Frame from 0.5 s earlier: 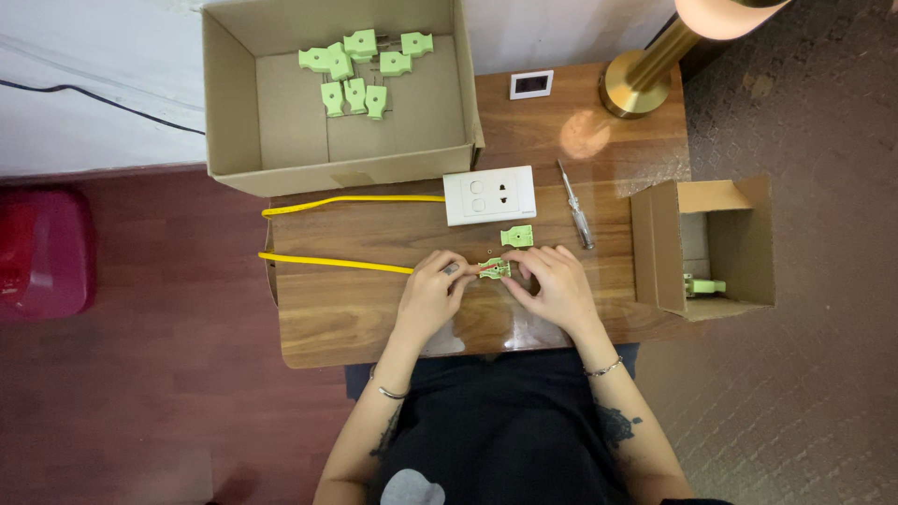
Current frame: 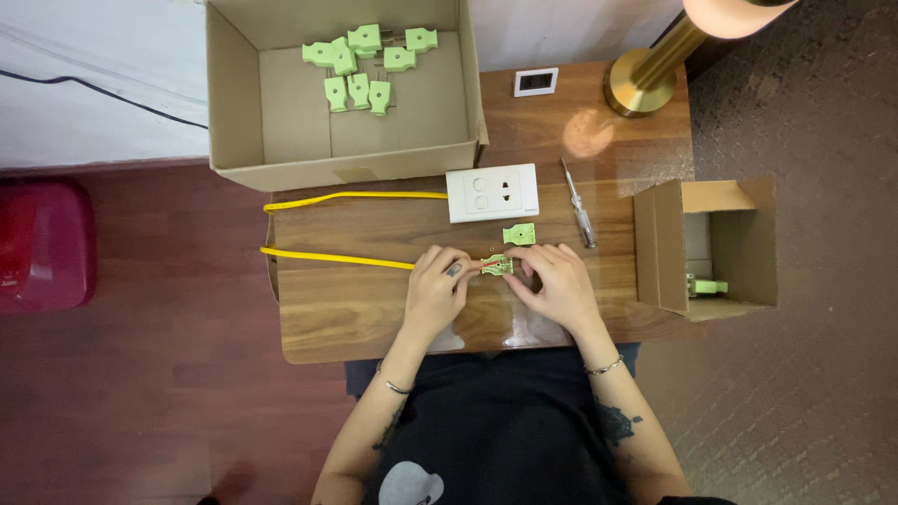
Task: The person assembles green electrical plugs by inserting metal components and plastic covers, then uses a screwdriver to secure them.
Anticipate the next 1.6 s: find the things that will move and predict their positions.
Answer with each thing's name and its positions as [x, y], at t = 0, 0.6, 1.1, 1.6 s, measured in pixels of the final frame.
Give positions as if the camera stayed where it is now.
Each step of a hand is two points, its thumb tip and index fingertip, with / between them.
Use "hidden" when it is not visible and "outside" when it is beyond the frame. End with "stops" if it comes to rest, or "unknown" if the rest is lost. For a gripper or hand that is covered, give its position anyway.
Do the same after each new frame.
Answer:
right hand: [507, 279]/[507, 258] [508, 277]/[508, 258] [525, 264]/[522, 257] [526, 261]/[523, 258]

